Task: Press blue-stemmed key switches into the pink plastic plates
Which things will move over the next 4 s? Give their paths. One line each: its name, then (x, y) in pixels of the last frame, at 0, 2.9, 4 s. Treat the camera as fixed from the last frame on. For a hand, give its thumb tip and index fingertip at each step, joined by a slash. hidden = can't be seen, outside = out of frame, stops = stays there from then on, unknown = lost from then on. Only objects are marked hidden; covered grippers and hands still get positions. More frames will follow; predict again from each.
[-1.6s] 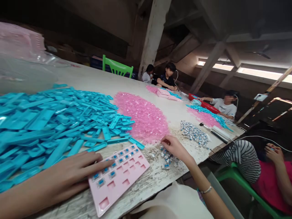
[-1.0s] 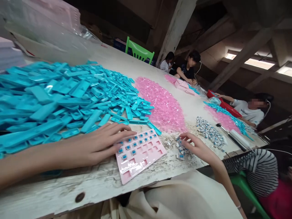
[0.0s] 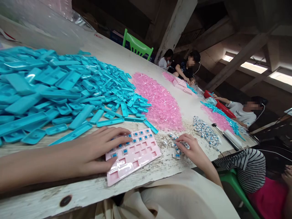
pink plastic switch plate: (132, 155) (128, 155) (129, 162)
left hand: (118, 153)/(133, 142) (117, 152)/(129, 141) (103, 166)/(129, 149)
right hand: (177, 143)/(176, 145) (179, 136)/(176, 136) (136, 152)/(135, 152)

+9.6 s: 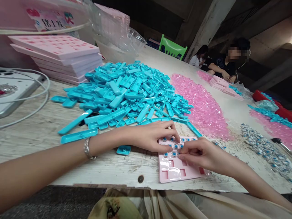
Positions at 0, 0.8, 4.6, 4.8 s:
pink plastic switch plate: (180, 160) (195, 166) hidden hidden
blue-stemmed key switch: (180, 153) (187, 159) hidden (187, 180)
left hand: (172, 151)/(179, 145) (169, 186)/(205, 150) (133, 170)/(134, 145) (138, 143)/(151, 129)
right hand: (178, 156)/(185, 164) outside unknown

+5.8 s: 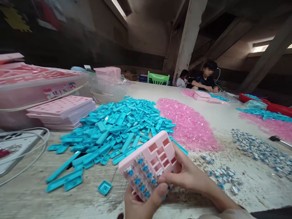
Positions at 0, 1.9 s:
pink plastic switch plate: (150, 168) (142, 183)
left hand: (166, 178)/(156, 169) (149, 179)/(132, 156)
right hand: (158, 179)/(155, 154) (213, 176)/(209, 172)

